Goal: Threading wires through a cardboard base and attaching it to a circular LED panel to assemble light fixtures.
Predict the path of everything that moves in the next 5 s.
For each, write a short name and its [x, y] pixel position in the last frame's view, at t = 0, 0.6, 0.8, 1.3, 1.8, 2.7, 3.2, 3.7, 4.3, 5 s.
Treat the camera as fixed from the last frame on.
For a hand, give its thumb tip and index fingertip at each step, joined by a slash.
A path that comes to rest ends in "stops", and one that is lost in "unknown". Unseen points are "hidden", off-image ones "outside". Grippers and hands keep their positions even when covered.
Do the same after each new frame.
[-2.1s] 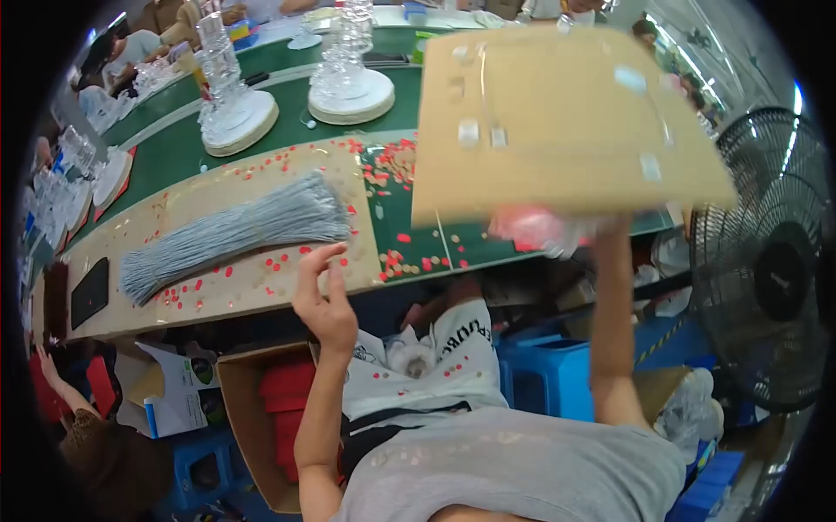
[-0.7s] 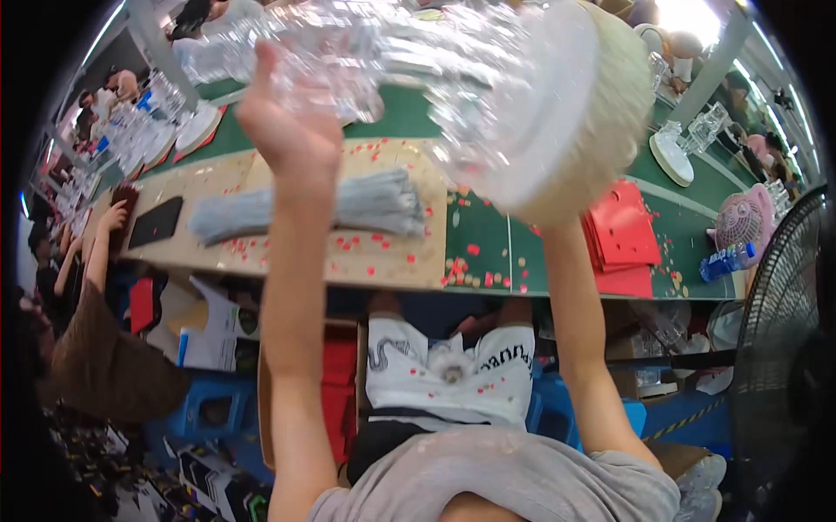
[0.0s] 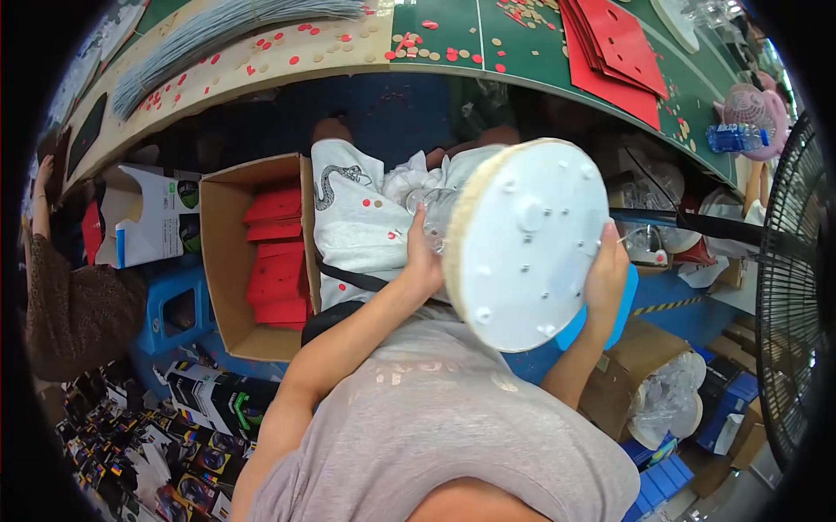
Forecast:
light fixture with round white base and clear tower: [520, 244] [432, 156] [425, 155] [419, 151] [415, 154] [425, 146] [428, 143] [420, 153] [425, 155] [419, 163]
square brown and red punched cardboard sheet: [618, 39] [618, 39] [618, 39] [618, 39] [618, 39] [592, 87] [432, 149] [422, 157] [423, 155] [426, 164]
left hand: [426, 201]/[461, 200] [362, 178]/[366, 134] [321, 164]/[358, 134] [366, 230]/[344, 234] [349, 222]/[357, 255] [356, 212]/[373, 248] [321, 232]/[357, 240] [356, 224]/[372, 234] [363, 195]/[357, 127] [345, 199]/[343, 132]
right hand: [612, 222]/[597, 216] [438, 197]/[441, 139] [373, 245]/[377, 157] [377, 227]/[362, 152] [550, 102]/[580, 38] [711, 152]/[702, 137] [524, 181]/[547, 137] [521, 187]/[537, 134] [526, 198]/[503, 149] [539, 191]/[535, 170]

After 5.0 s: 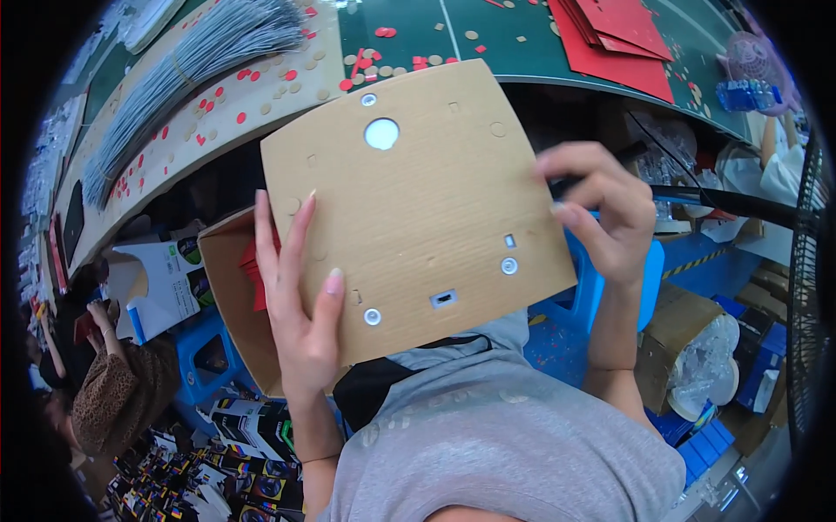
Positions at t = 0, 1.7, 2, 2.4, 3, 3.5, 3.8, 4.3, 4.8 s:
light fixture with round white base and clear tower: [408, 211] hidden [426, 265] [410, 252] [411, 230] [400, 225] [401, 222] stops
square brown and red punched cardboard sheet: [415, 215] hidden [430, 257] [412, 246] [418, 229] [411, 223] [411, 221] [413, 218] [413, 214]
thin silver wire tie: hidden [291, 31] [305, 18] [554, 59] [593, 128] [632, 236] [649, 239] [663, 229] [653, 223]
right hand: [552, 228]/[545, 205] [302, 34]/[304, 30] [329, 17]/[339, 15] [714, 176]/[706, 163] [773, 350]/[776, 338] [551, 272]/[518, 262] [554, 279]/[519, 258] [549, 285]/[517, 255] [543, 284]/[513, 253]

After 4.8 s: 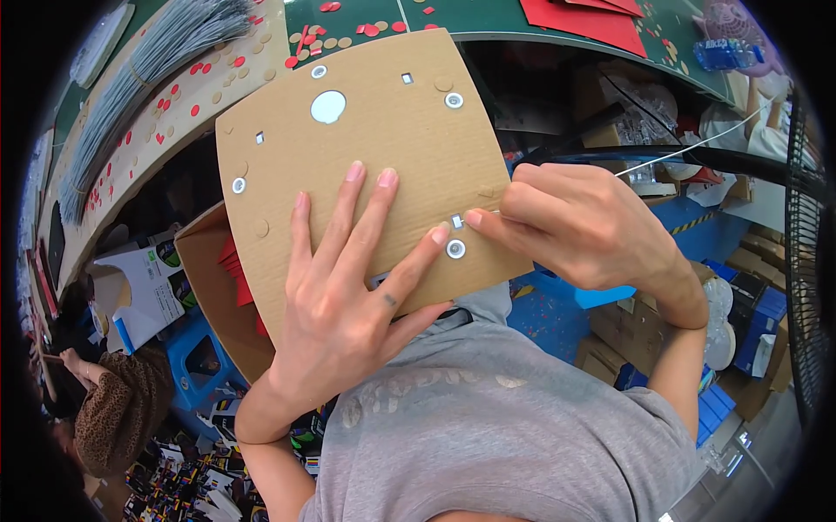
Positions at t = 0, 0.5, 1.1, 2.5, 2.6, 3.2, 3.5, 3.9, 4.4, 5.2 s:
light fixture with round white base and clear tower: [353, 185] [352, 188] [345, 189] [339, 206] [341, 206] [385, 188] [384, 179] [372, 179] stops
square brown and red punched cardboard sheet: [368, 183] [368, 186] [360, 184] [354, 193] [354, 195] [386, 190] [383, 188] [372, 187] stops
thin silver wire tie: [630, 170] [630, 169] [613, 175] [562, 170] [567, 178] [484, 223] [464, 221] [418, 228] [434, 220] [471, 205]
left hand: [425, 308]/[442, 234] [422, 310]/[442, 235] [418, 314]/[430, 242] [414, 270]/[407, 246] [412, 267]/[404, 245] [336, 288]/[309, 285] [342, 273]/[310, 270] [393, 320]/[336, 266] [394, 322]/[332, 278] [397, 324]/[342, 283]
right hand: [512, 245]/[473, 211] [527, 241]/[487, 208] [520, 250]/[475, 218] [460, 306]/[428, 192] [461, 310]/[426, 197] [510, 282]/[469, 172] [416, 269]/[365, 245] [407, 256]/[326, 245] [405, 266]/[338, 252] [447, 289]/[362, 258]

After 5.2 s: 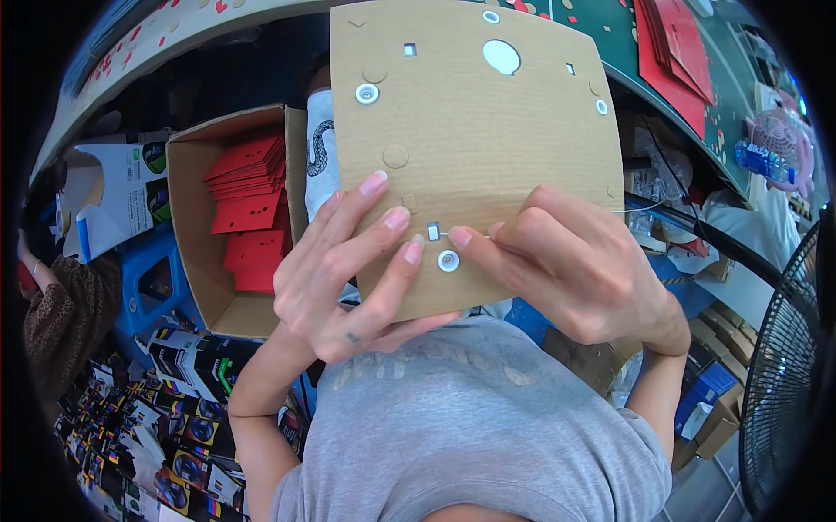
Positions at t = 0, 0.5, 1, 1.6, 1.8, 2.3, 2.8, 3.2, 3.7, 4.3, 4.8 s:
light fixture with round white base and clear tower: [490, 150] [489, 156] [492, 157] [484, 166] [477, 175] [483, 198] [473, 161] [477, 163] [482, 161] [474, 170] [515, 160]
square brown and red punched cardboard sheet: [481, 157] [483, 160] [484, 162] [474, 164] [471, 172] [476, 187] [469, 161] [473, 162] [476, 163] [475, 166] [523, 159]
thin silver wire tie: [588, 218] [584, 227] [588, 224] [554, 238] [537, 249] [534, 288] [558, 231] [548, 236] [520, 237] [510, 251] [559, 237]
left hand: [448, 305]/[419, 247] [452, 307]/[421, 253] [448, 313]/[397, 255] [407, 287]/[373, 237] [388, 272]/[371, 259] [375, 275]/[351, 277] [364, 255]/[340, 252] [363, 251]/[340, 250] [348, 250]/[407, 220] [390, 200]/[352, 164] [447, 195]/[501, 130]
right hand: [521, 285]/[462, 228] [530, 280]/[479, 227] [527, 276]/[481, 228] [505, 266]/[495, 224] [493, 280]/[488, 240] [468, 341]/[450, 280] [483, 307]/[457, 242] [480, 304]/[452, 240] [498, 308]/[457, 247] [485, 313]/[447, 261] [705, 211]/[691, 172]

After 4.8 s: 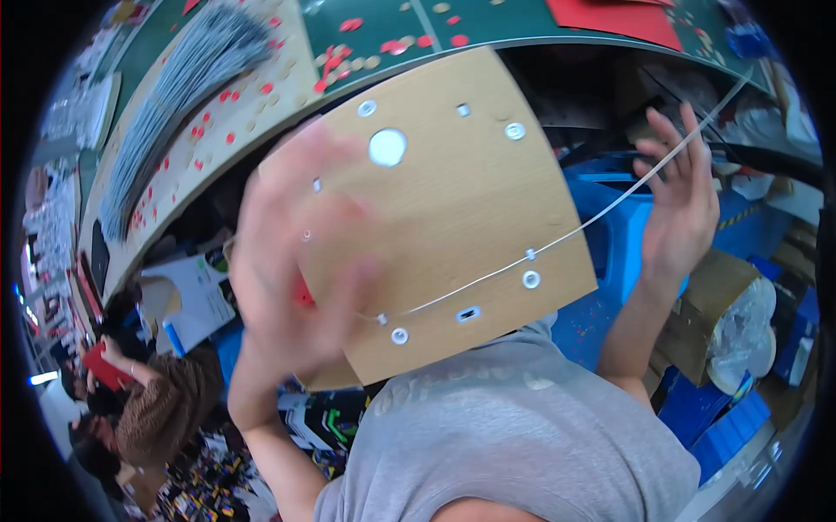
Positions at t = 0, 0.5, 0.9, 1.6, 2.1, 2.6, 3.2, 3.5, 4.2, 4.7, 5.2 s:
light fixture with round white base and clear tower: [421, 224] [420, 257] [422, 241] [427, 242] [427, 250] [426, 254] [426, 255] [433, 254] [429, 249] [430, 251] [421, 255]
square brown and red punched cardboard sheet: [428, 219] [429, 246] [430, 227] [429, 234] [424, 244] [421, 248] [426, 249] [433, 244] [429, 238] [431, 242] [426, 245]
thin silver wire tie: [555, 243] [601, 201] [612, 239] [588, 261] [562, 283] [556, 293] [601, 276] [603, 275] [602, 266] [591, 277] [587, 274]
left hand: [382, 275]/[378, 219] [449, 306]/[472, 236] [464, 278]/[482, 179] [473, 284]/[474, 168] [444, 249]/[448, 211] [425, 226]/[435, 215] [439, 249]/[461, 184] [441, 250]/[481, 182] [434, 240]/[476, 174] [445, 246]/[462, 170] [445, 251]/[474, 189]

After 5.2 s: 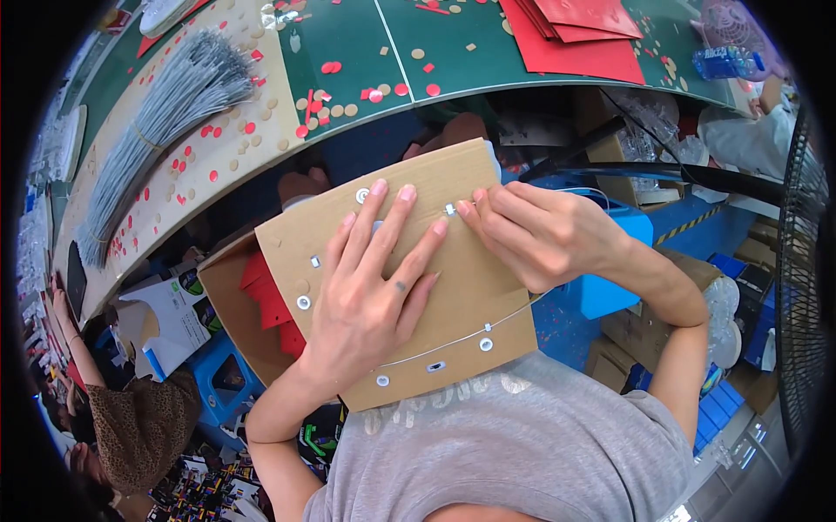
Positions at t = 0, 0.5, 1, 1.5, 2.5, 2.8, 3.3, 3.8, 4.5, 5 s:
light fixture with round white base and clear tower: [398, 283] [407, 279] [412, 278] [411, 283] [414, 281] [418, 281] [421, 281] [418, 278] [423, 279] [424, 268]
square brown and red punched cardboard sheet: [402, 274] [408, 272] [412, 275] [411, 280] [409, 286] [412, 287] [415, 285] [412, 282] [417, 286] [415, 270]
thin silver wire tie: [542, 296] [565, 277] [582, 214] [534, 204] [530, 227] [529, 219] [529, 213] [530, 216] [528, 230] [512, 210]
left hand: [419, 278]/[444, 226] [424, 277]/[434, 203] [428, 226]/[433, 212] [345, 247]/[343, 252] [329, 256]/[291, 181] [331, 251]/[296, 182] [333, 252]/[296, 176] [332, 260]/[288, 176] [333, 259]/[292, 173] [326, 247]/[325, 231]
right hand: [510, 230]/[473, 200] [521, 219]/[497, 194] [487, 260]/[469, 236] [472, 253]/[466, 238] [401, 256]/[346, 239] [410, 256]/[361, 233] [409, 249]/[359, 229] [397, 252]/[355, 239] [406, 255]/[365, 232] [493, 219]/[492, 178]

